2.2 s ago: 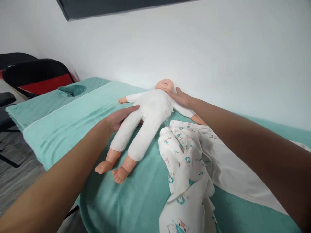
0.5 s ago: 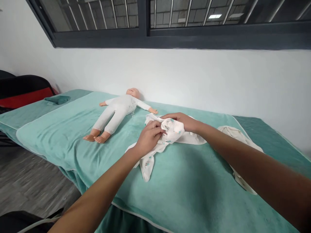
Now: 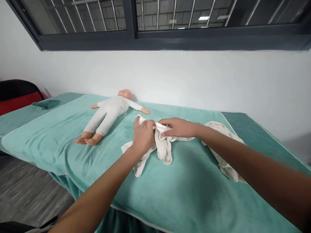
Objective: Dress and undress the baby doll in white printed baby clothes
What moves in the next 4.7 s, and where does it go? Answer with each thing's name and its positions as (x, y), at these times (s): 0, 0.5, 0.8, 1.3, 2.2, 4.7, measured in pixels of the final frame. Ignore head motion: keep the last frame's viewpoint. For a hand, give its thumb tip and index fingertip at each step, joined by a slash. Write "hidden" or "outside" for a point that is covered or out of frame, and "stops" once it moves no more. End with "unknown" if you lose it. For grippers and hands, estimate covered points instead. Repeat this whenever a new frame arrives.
white baby clothes with teal print: (159, 139) (154, 135) (155, 125) (175, 108) (172, 125) (159, 145)
left hand: (154, 129)/(156, 126) (145, 117)/(145, 111) (148, 97)/(148, 93) (165, 104)/(173, 94) (168, 125)/(163, 110) unknown
right hand: (162, 135)/(157, 131) (172, 130)/(173, 130) (167, 125)/(169, 134) (156, 125)/(157, 118) (178, 106)/(175, 105) (167, 129)/(157, 129)

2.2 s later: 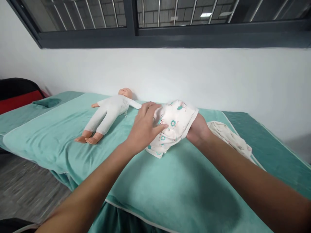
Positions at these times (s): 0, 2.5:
white baby clothes with teal print: (173, 124) (160, 144)
right hand: (180, 105)/(176, 104) (167, 129)/(157, 128)

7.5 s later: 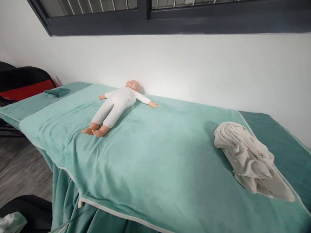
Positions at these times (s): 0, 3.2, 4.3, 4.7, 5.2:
white long-sleeved baby wrap shirt: (227, 135) (227, 135) (193, 141) stops
white baby pants with tan print: (254, 163) (254, 163) (249, 154) (255, 167) (262, 181)

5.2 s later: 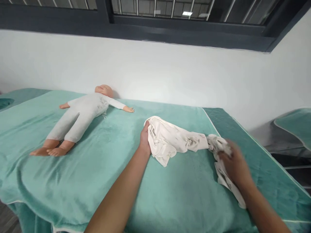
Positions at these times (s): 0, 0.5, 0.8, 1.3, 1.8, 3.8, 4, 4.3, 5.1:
white long-sleeved baby wrap shirt: (169, 139) (173, 139) (163, 137) (170, 130) (169, 130) (156, 132) (156, 134) stops
white baby pants with tan print: (223, 162) (237, 163) (229, 162) stops
left hand: (151, 119)/(161, 122) (164, 126)/(157, 121) (166, 128)/(163, 120) (139, 114)/(148, 107) (116, 110)/(122, 107) (146, 118)/(143, 114) unknown
right hand: (221, 150)/(220, 143) (201, 140)/(206, 128) (172, 124)/(167, 119) (187, 108)/(178, 103) (215, 115)/(215, 114) (162, 121)/(169, 113) (162, 121)/(168, 116) (161, 122)/(165, 117) (156, 123)/(163, 117)

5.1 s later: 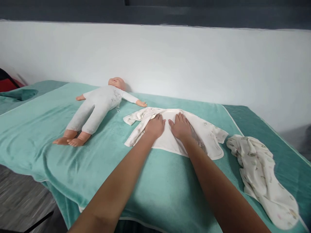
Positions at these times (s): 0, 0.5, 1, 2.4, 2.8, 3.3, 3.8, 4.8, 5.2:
left hand: (164, 119)/(161, 115) (150, 125)/(155, 120) unknown
right hand: (171, 119)/(177, 114) (171, 120)/(177, 114) (164, 119)/(164, 114) (160, 112)/(161, 111) (158, 109)/(157, 106) (152, 116)/(148, 115) (150, 121)/(148, 114) (152, 110)/(152, 111) (151, 108)/(150, 107)

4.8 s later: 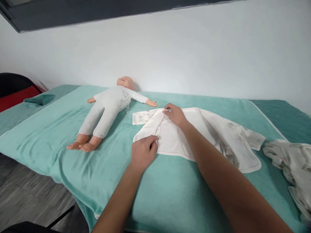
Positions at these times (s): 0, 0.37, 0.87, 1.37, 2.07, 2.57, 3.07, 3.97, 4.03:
left hand: (152, 141)/(157, 140) (152, 139)/(157, 135) (161, 144)/(162, 135) (163, 149)/(160, 153) (161, 149)/(161, 152) (202, 162)/(199, 154) (239, 161)/(238, 155) (234, 164)/(236, 164) (231, 163)/(234, 162)
right hand: (164, 111)/(164, 111) (163, 108)/(162, 107) (162, 123)/(165, 114) (183, 118)/(187, 112) (196, 126)/(194, 119) (221, 122)/(223, 124) (214, 120)/(215, 118) (223, 115)/(222, 117) (223, 115)/(222, 117)

